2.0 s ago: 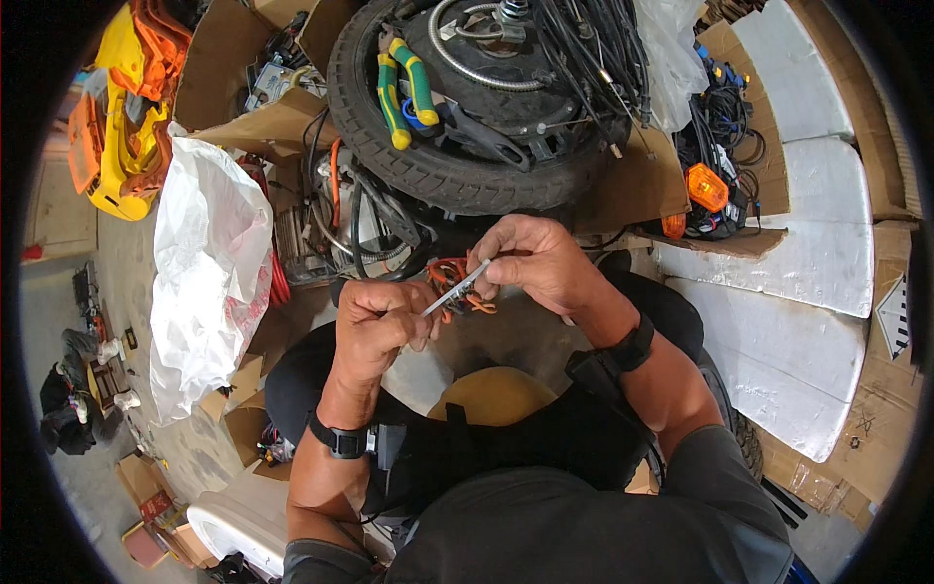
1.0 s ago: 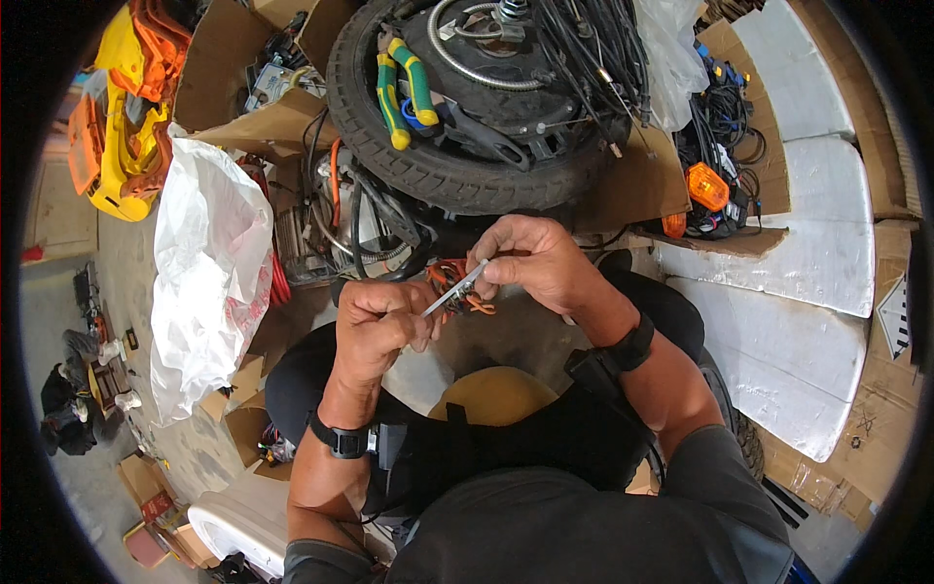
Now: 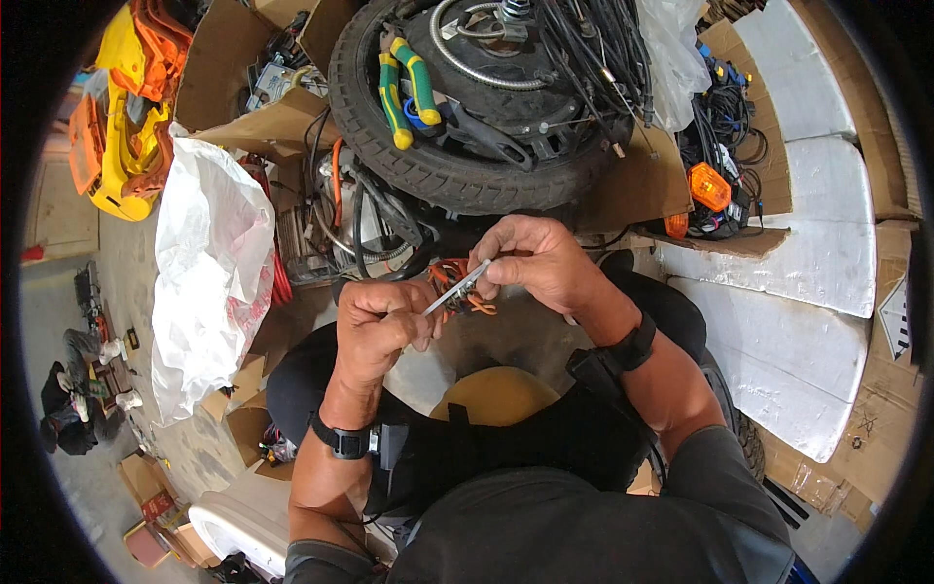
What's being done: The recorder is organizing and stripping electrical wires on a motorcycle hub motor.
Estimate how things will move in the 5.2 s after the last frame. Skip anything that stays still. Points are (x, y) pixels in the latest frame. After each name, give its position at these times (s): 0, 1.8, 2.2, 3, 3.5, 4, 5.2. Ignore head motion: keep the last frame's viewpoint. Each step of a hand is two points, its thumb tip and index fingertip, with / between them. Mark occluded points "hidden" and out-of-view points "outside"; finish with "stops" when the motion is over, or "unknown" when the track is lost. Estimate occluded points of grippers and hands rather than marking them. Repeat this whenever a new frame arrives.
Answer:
left hand: (425, 323)/(402, 341) (420, 289)/(422, 301) (420, 285)/(421, 297) (436, 289)/(434, 302) stops
right hand: (489, 273)/(487, 262) (477, 266)/(466, 255) (479, 258)/(470, 253) (474, 272)/(466, 268) stops

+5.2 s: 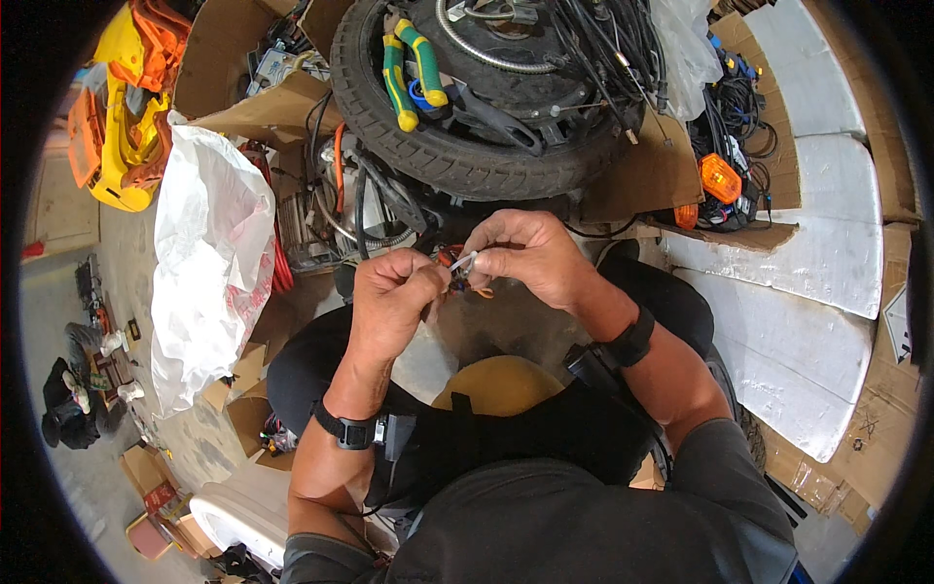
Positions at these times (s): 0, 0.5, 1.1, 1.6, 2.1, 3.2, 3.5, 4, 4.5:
left hand: (441, 272)/(439, 286) (447, 271)/(453, 284) (448, 274)/(452, 287) (450, 270)/(458, 278) (449, 273)/(456, 283) (446, 260)/(454, 273) (448, 259)/(456, 273) (452, 263)/(457, 277) (438, 253)/(446, 261)
right hand: (478, 259)/(468, 252) (476, 262)/(467, 255) (475, 275)/(464, 267) (474, 272)/(464, 263) (470, 276)/(462, 269) (471, 259)/(462, 253) stops

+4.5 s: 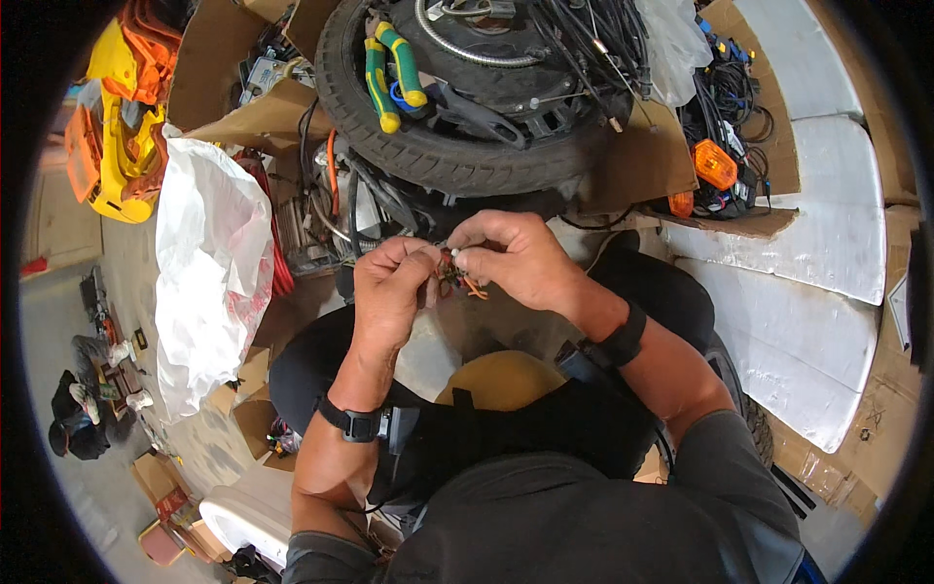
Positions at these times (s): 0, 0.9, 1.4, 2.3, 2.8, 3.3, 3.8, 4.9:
white zip tie: (454, 254) (486, 242) (515, 231) (476, 253) (424, 219) (489, 211) (504, 246) (507, 299)
bundle of short orange wires: (458, 276) (452, 321) (474, 323) (451, 369) (419, 373) (438, 327) (438, 332) (455, 336)
left hand: (431, 251)/(438, 258) (462, 271)/(467, 260) (509, 328)/(479, 269) (419, 315)/(424, 272) (362, 268)/(390, 253) (417, 258)/(444, 244) (393, 251)/(406, 247) (415, 306)/(411, 297)
right hand: (462, 259)/(450, 248) (459, 306)/(449, 307) (473, 281)/(449, 269) (483, 255)/(464, 248) (409, 231)/(406, 234) (461, 261)/(478, 269) (492, 274)/(482, 276) (490, 303)/(486, 311)

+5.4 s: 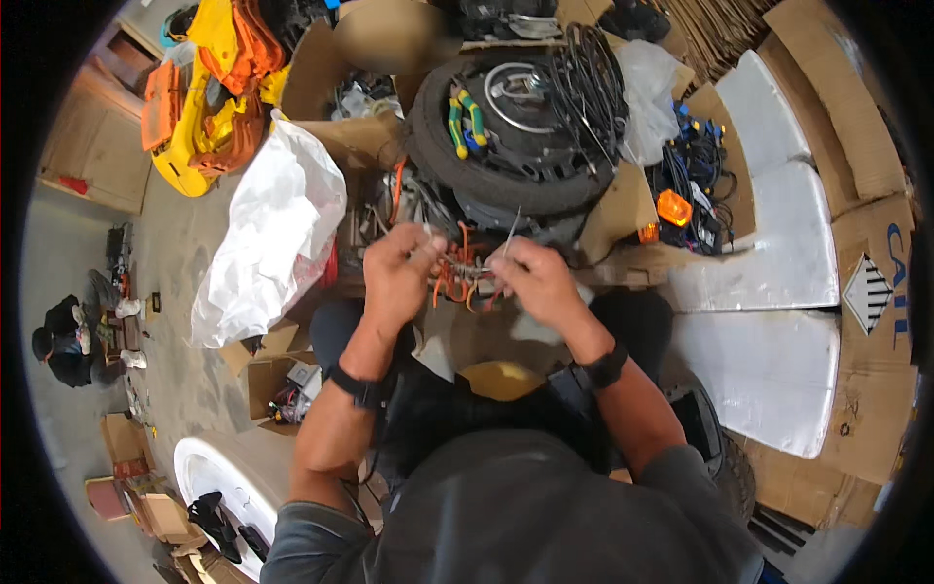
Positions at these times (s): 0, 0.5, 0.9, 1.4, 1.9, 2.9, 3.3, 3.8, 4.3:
white zip tie: (504, 254) (501, 263) (507, 247) (513, 245) (528, 257) (470, 230) stops
bundle of short orange wires: (461, 277) (467, 304) (467, 300) (494, 307) (482, 295) (474, 259) (484, 258) stops
left hand: (439, 251)/(440, 251) (449, 254)/(454, 260) (452, 266)/(460, 266) (472, 270)/(475, 269) (484, 265)/(481, 263) (468, 232)/(461, 238) (476, 231)/(472, 233) stops
right hand: (502, 270)/(497, 277) (491, 267)/(490, 277) (483, 270)/(485, 282) (497, 272)/(499, 282) (526, 260)/(515, 265) (483, 238)/(490, 257) stops

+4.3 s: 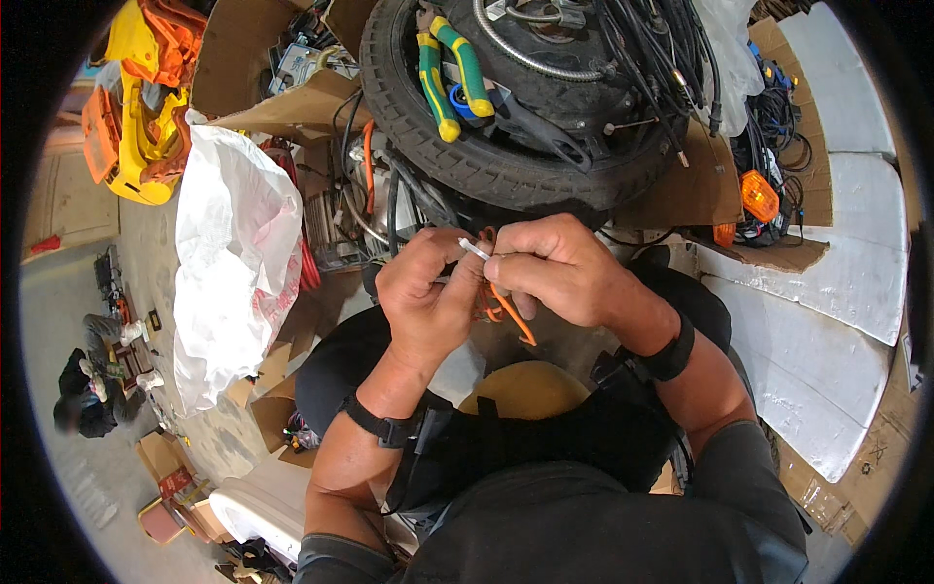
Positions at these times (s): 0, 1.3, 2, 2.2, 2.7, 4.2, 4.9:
bundle of short orange wires: (499, 299) (492, 292) (500, 294) (479, 282) (480, 283) (480, 284) (503, 295)
left hand: (479, 252)/(471, 249) (473, 245)/(470, 241) (471, 250)/(472, 247) (458, 236)/(453, 240) (461, 236)/(452, 237) (459, 237)/(453, 237) (470, 256)/(468, 252)
right hand: (492, 266)/(499, 291) (491, 268)/(512, 293) (489, 267)/(493, 280) (498, 266)/(495, 274) stops

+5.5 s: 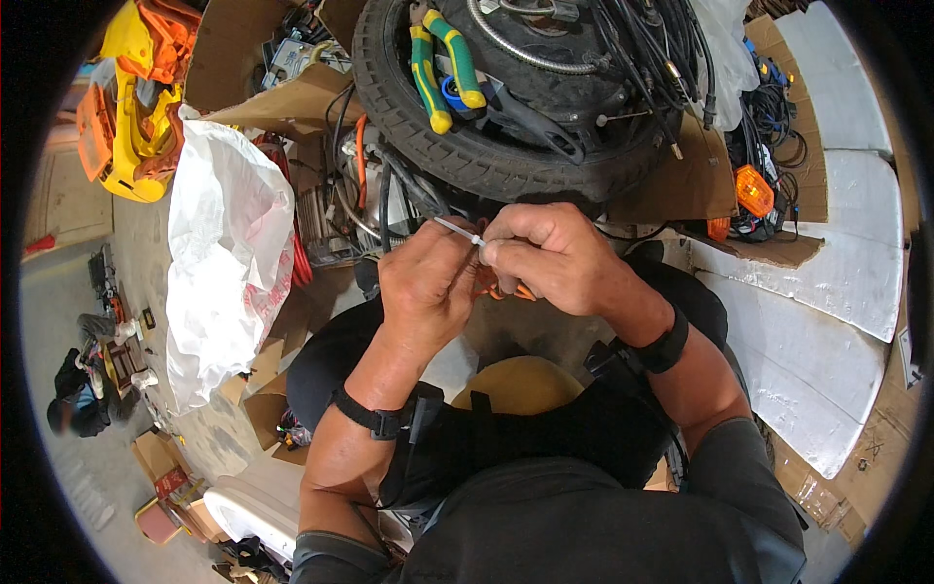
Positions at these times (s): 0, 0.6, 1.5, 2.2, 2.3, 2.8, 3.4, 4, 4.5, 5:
white zip tie: (466, 234) (467, 236) (458, 234) (458, 235) (464, 238) (476, 215) (490, 223) (537, 203) (521, 207) (554, 218)
bundle of short orange wires: (499, 289) (496, 282) (489, 281) (500, 283) (493, 281) (471, 270) (476, 259) (485, 273) (499, 256) (523, 280)
left hand: (472, 249)/(472, 244) (472, 256)/(478, 243) (467, 239)/(464, 234) (476, 246)/(473, 244) (466, 242)/(461, 239) (422, 212)/(422, 210) (406, 205)/(415, 190) (462, 234)/(466, 228) (468, 225)/(474, 218) (523, 249)/(524, 245)
right hand: (494, 250)/(491, 266) (495, 250)/(497, 267) (492, 247)/(486, 246) (496, 250)/(489, 251) (495, 252)/(490, 252) (504, 233)/(499, 237) (531, 204)/(519, 208) (554, 213)/(540, 213) (553, 227)/(534, 218) (582, 244)/(565, 231)

